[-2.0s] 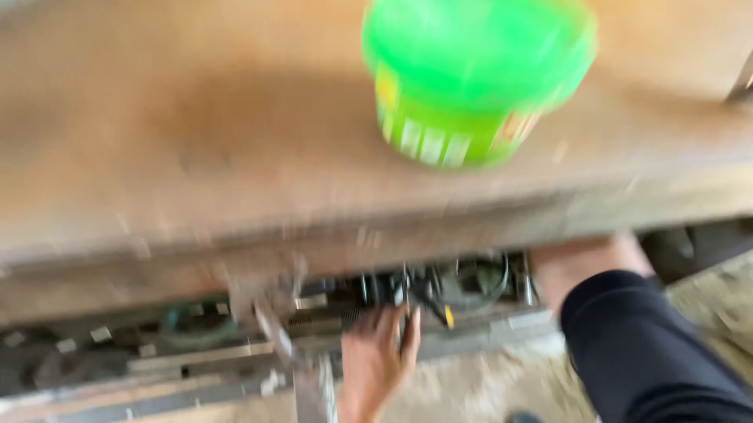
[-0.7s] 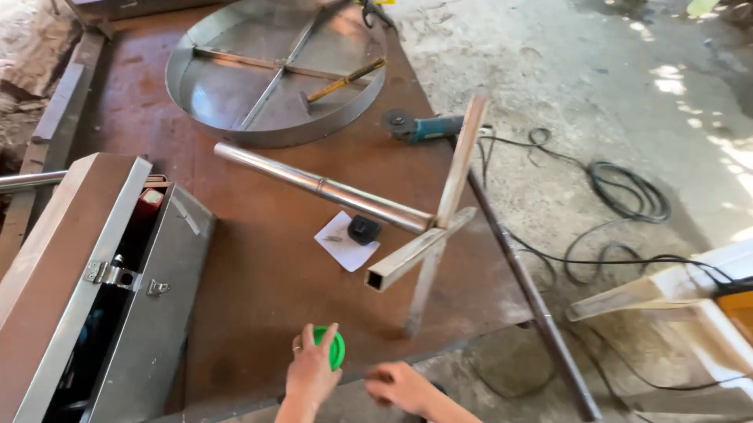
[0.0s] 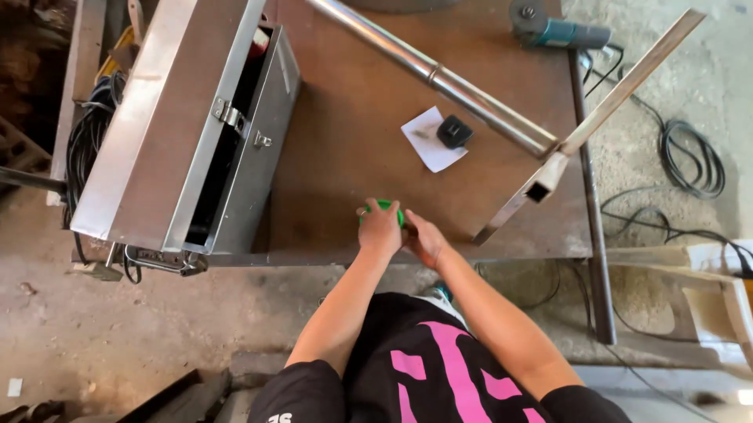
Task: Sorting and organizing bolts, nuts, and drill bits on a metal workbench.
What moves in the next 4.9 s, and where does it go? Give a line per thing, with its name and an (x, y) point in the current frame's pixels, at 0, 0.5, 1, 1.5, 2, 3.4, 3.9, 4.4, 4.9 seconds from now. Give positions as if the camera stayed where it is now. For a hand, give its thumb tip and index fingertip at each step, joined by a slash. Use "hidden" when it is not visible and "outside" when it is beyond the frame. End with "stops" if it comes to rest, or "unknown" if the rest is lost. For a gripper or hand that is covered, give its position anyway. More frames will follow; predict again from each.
green plastic lid: (384, 213) (323, 229) (330, 230) stops
bunch of long silver bolts: hidden (388, 224) (393, 220) (403, 219) (421, 212) (428, 216) (422, 211) (391, 220) (393, 221)
left hand: (394, 234)/(393, 205) (348, 241)/(320, 212) (362, 241)/(346, 227) (379, 236)/(374, 220) (401, 232)/(396, 221) (392, 218)/(389, 218) (397, 238)/(390, 229) (381, 232)/(373, 229) (369, 237)/(365, 233)
right hand: (408, 212)/(394, 219) (415, 230)/(416, 232) (400, 232)/(407, 227) (405, 229)/(413, 225) (421, 225)/(426, 226) (427, 229)/(431, 231) (422, 225)/(428, 224) (406, 224)/(406, 217) (411, 237)/(411, 231)

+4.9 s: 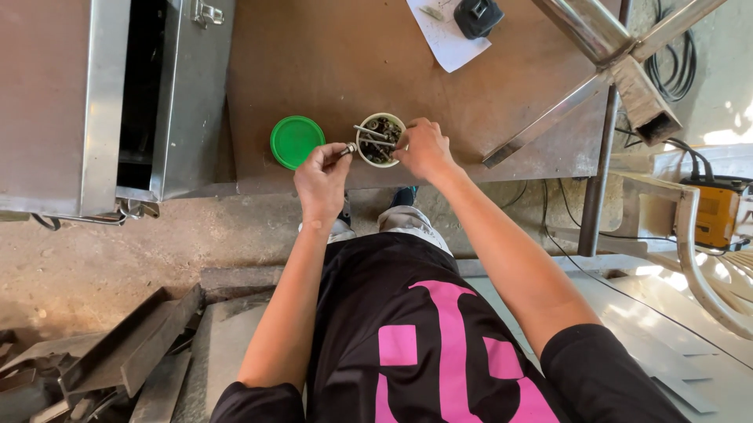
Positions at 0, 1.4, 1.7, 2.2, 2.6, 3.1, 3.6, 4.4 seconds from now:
bunch of long silver bolts: (375, 135) (375, 135) (375, 135) (375, 135) (381, 146) (377, 152) hidden hidden
left hand: (346, 155)/(342, 148) (342, 153)/(351, 154) (371, 145)/(372, 138) (376, 162)/(380, 150) (374, 161)/(361, 169) stops
right hand: (400, 158)/(401, 150) (406, 141)/(405, 134) (422, 156)/(399, 151) (427, 149)/(399, 131) (407, 151)/(382, 139) (385, 158)/(374, 140) (394, 152)/(372, 136) (376, 149)/(369, 137)

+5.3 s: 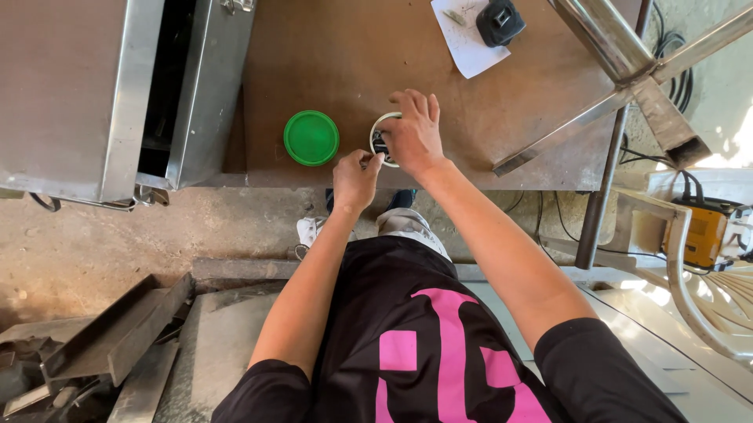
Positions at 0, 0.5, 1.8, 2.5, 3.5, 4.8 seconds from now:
left hand: (381, 155)/(373, 160) (382, 155)/(374, 161) (313, 129)/(343, 123) (366, 157)/(372, 167) (372, 159)/(373, 168) (373, 160)/(374, 168)
right hand: (391, 133)/(384, 124) (386, 140)/(384, 131) (359, 109)/(356, 92) (403, 132)/(398, 119) (391, 154)/(392, 144) (390, 150)/(391, 142)

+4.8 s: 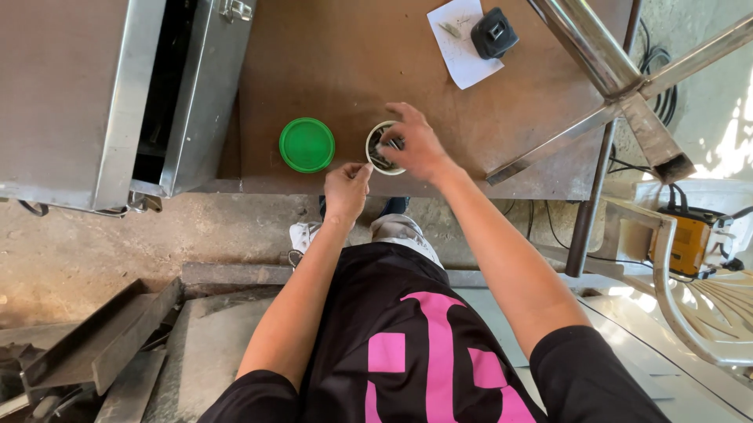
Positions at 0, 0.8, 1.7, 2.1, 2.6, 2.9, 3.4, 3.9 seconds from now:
handful of short bolts with nuts: hidden (371, 159) (408, 200) (374, 203) (433, 187) (469, 195) hidden hidden
short silver bolt with nut: hidden (444, 154) hidden hidden hidden (492, 199) (547, 187) (664, 222)
left hand: (369, 165)/(370, 174) (353, 131)/(381, 137) (406, 176)/(424, 180) (373, 187)/(386, 194) (427, 165)/(448, 173) (469, 169)/(490, 182) (538, 187)/(538, 184) (658, 224)/(654, 207)
right hand: (386, 155)/(387, 147) (454, 153)/(445, 139) (445, 185)/(448, 175) (411, 150)/(412, 144) (472, 189)/(471, 179) (497, 208)/(498, 190) (554, 199)/(553, 187) (663, 243)/(673, 224)

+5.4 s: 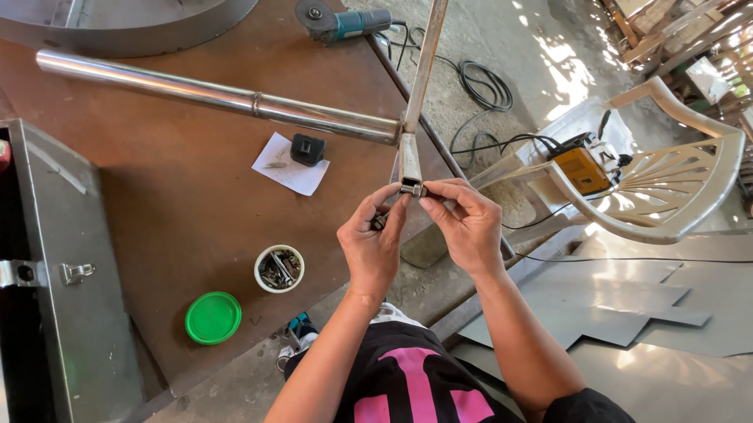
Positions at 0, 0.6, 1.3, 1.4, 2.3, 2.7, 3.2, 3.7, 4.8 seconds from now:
left hand: (404, 201)/(395, 186) (409, 203)/(402, 191) (407, 204)/(400, 197) (408, 206)/(399, 198) (416, 210)/(398, 179) stops

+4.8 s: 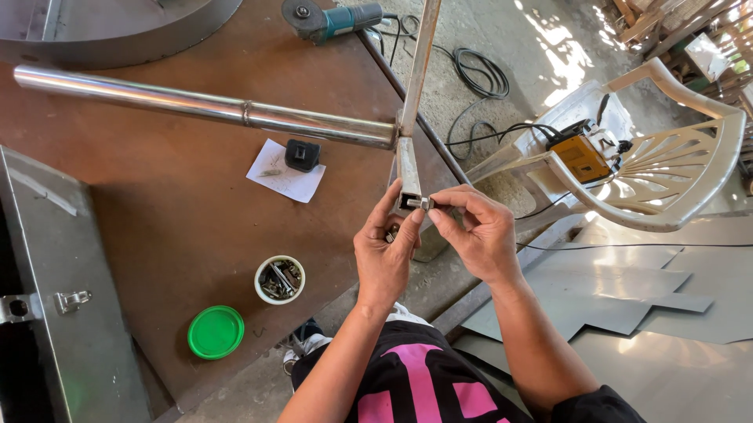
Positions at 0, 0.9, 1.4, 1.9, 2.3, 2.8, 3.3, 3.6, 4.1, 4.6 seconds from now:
left hand: (419, 216)/(399, 182) (417, 218)/(403, 187) (417, 217)/(398, 186) (414, 214)/(393, 185) (415, 213)/(395, 185) (415, 213)/(396, 186) (413, 215)/(394, 187) (414, 213)/(408, 189) (421, 217)/(424, 196) (421, 217)/(423, 197)

